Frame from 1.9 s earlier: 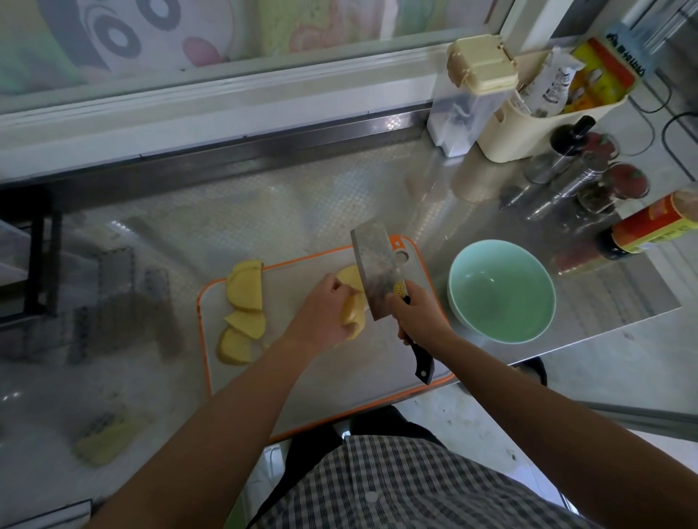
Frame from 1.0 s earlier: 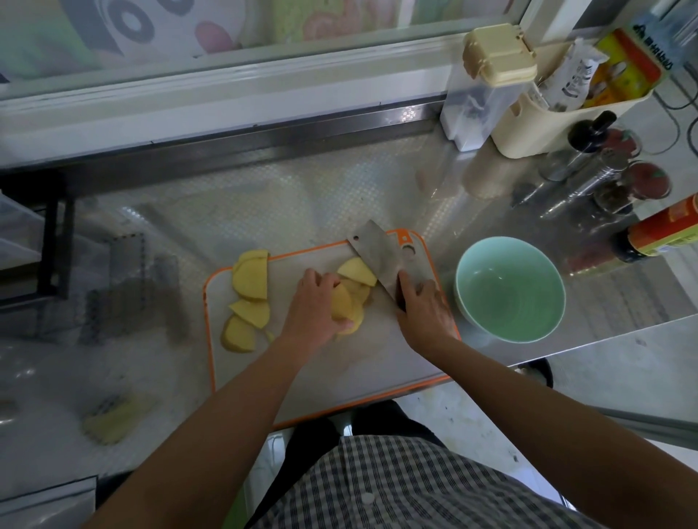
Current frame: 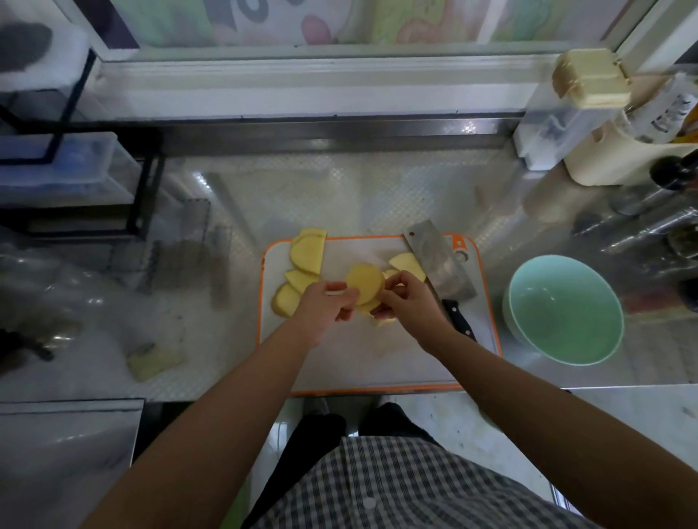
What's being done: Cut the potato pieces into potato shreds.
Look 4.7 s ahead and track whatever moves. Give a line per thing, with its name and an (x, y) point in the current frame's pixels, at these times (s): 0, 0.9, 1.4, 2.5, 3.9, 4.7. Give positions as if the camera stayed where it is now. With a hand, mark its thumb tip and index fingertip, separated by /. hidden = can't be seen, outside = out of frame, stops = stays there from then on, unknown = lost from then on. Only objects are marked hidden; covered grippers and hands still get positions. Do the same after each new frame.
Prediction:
large half-round potato slice: (376, 310) (347, 328) hidden (326, 319) stops
rounded potato slice: (364, 282) (290, 297) (290, 301) (300, 292) (287, 278) (287, 280)
left hand: (357, 292)/(351, 290) (295, 309)/(275, 288) (288, 314)/(280, 291) (292, 309)/(290, 278) (304, 305)/(309, 288) (390, 276)/(381, 273)
right hand: (381, 293)/(384, 292) (356, 320)/(363, 310) (312, 296)/(306, 275) (319, 281)/(317, 279) (335, 330)/(338, 292) (399, 269)/(399, 264)

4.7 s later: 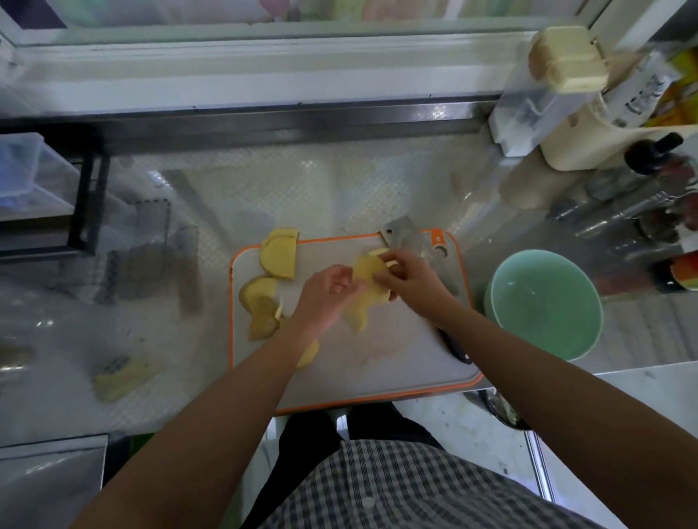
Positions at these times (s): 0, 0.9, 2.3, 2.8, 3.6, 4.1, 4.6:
half-round potato slice: (370, 277) (318, 270) stops
small potato slice: (385, 262) (385, 262) (385, 262) (385, 262) (377, 257) (377, 296) (379, 324)
thin potato slice: hidden (357, 310) (389, 288) (373, 301) (346, 294) (343, 288) (340, 294)
left hand: (368, 283)/(359, 278) (309, 289)/(308, 269) (350, 302)/(343, 286) (369, 285)/(367, 296) (338, 281)/(330, 297) (338, 278)/(340, 288) (337, 292)/(333, 303)
right hand: (377, 274)/(377, 268) (364, 305)/(368, 307) (386, 291)/(391, 285) (372, 305)/(376, 291) (381, 260)/(387, 251) (374, 280)/(368, 284) (376, 313)/(365, 313)

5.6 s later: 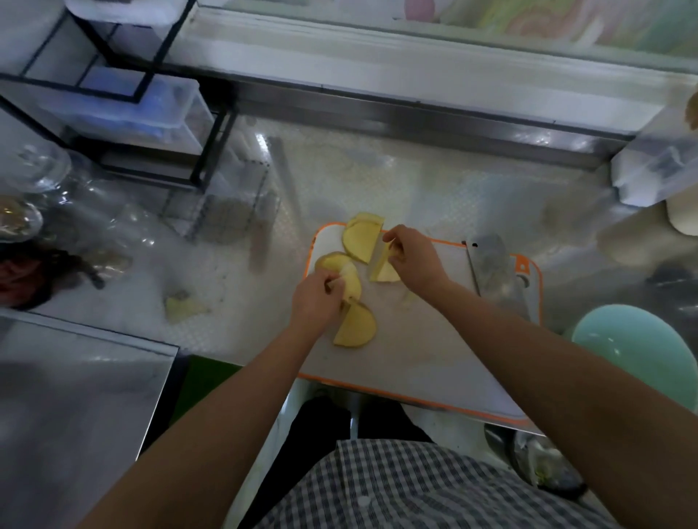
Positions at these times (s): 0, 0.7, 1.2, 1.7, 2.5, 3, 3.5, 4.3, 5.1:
thick stack of potato slices: (362, 238) (362, 238) (362, 238) (362, 238) (362, 238) (362, 238) (366, 227) (350, 218) (348, 252)
thin potato slice: (348, 281) (349, 267) (364, 247) (368, 269) (355, 264) stops
left hand: (339, 278)/(334, 273) (340, 265)/(337, 258) (355, 251)/(352, 245) (357, 271)/(352, 261) (392, 312)/(398, 303) (395, 299)/(390, 288) (394, 278)/(382, 253) (353, 219)/(342, 195) (345, 247)/(329, 230)
right hand: (397, 259)/(388, 245) (381, 284)/(388, 237) (407, 282)/(420, 253) (444, 301)/(455, 282) (442, 319)/(445, 318) (437, 302)/(440, 279) (418, 296)/(419, 285) (385, 286)/(389, 245) (396, 301)/(400, 286)

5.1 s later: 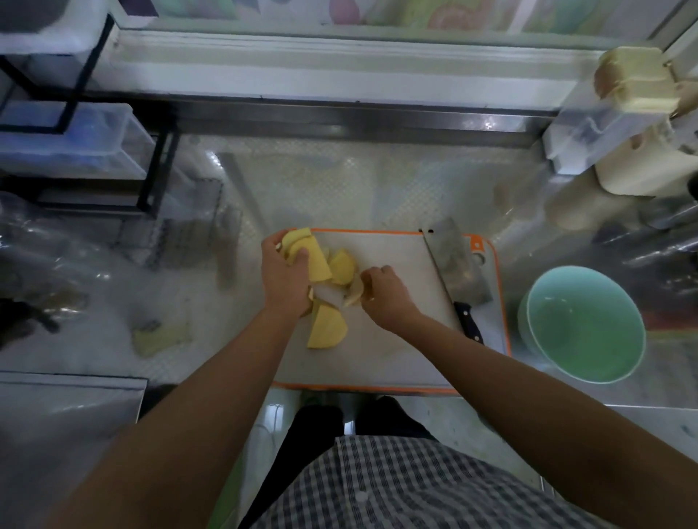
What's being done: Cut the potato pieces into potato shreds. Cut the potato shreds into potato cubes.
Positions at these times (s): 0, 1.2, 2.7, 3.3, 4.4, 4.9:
cleaver with black handle: (460, 275) (460, 275) (417, 289) (408, 306) (435, 319) (436, 319)
thick stack of potato slices: (308, 255) (401, 305) (396, 320) (401, 332) (436, 342) (443, 346)
left hand: (303, 251)/(286, 236) (386, 319)/(384, 286) (406, 336)/(371, 291) (408, 341)/(377, 305) (431, 358)/(403, 327) (431, 366)/(423, 348)
right hand: (362, 296)/(365, 281) (421, 308)/(415, 283) (439, 311)/(440, 306) (432, 337)/(430, 325) (477, 333)/(463, 324) (473, 334)/(452, 309)

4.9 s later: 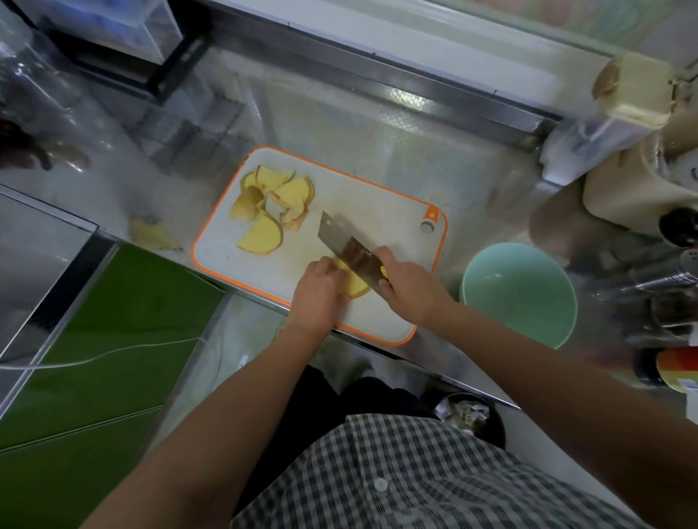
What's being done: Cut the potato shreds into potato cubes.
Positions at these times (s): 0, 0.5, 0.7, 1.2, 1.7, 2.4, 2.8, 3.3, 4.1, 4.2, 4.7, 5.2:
cleaver with black handle: (358, 257) (354, 260) (347, 257) (349, 251) (346, 263) (347, 266) (339, 262) (340, 268) (335, 269) (333, 270) (340, 247) (384, 242)
thick stack of potato slices: (353, 281) (352, 283) (351, 283) (351, 282) (349, 287) (344, 287) (342, 285) (341, 289) (339, 290) (338, 291) (338, 279) (358, 273)
left hand: (339, 300)/(340, 283) (341, 291)/(341, 274) (341, 293)/(342, 277) (338, 294)/(336, 281) (339, 294)/(340, 283) (328, 301)/(329, 295) (325, 303)/(327, 296) (321, 307)/(323, 305) (324, 300)/(325, 298) (324, 301)/(326, 298) (324, 304)/(328, 296) (337, 299)/(360, 250)
right hand: (383, 278)/(374, 251) (386, 283)/(370, 260) (377, 284)/(362, 262) (374, 270)/(370, 260) (371, 285)/(366, 271) (370, 285)/(365, 272) (363, 289)/(361, 276) (365, 291)/(365, 283) (358, 293)/(358, 285) (357, 295)/(357, 288) (357, 269)/(360, 256) (393, 256)/(398, 254)

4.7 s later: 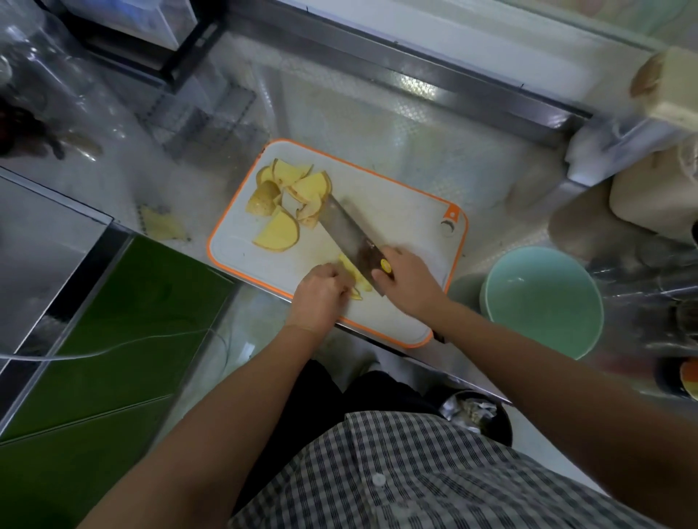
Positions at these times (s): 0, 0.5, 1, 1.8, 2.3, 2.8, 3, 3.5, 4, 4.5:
cleaver with black handle: (358, 247) (404, 241) (413, 235) (378, 244) (377, 242) (377, 241) (374, 243) (375, 231) (373, 235) (361, 234)
thick stack of potato slices: (356, 278) (375, 273) (365, 261) (358, 259) (356, 258) (360, 259) (358, 261) (358, 260) (355, 260) (351, 260)
left hand: (340, 303)/(345, 296) (354, 298)/(378, 249) (347, 276)/(346, 250) (346, 280)/(351, 242) (341, 272)/(347, 244) (343, 265)/(346, 252) (340, 268)/(344, 254) (342, 265)/(344, 254) (343, 268)/(345, 251) (332, 268)/(337, 259)
right hand: (376, 270)/(378, 256) (413, 258)/(418, 255) (412, 262)/(420, 264) (381, 276)/(384, 269) (382, 275)/(382, 273) (381, 270)/(380, 264) (379, 279)/(375, 271) (379, 265)/(377, 261) (376, 271)/(375, 267) (366, 277)/(364, 267)

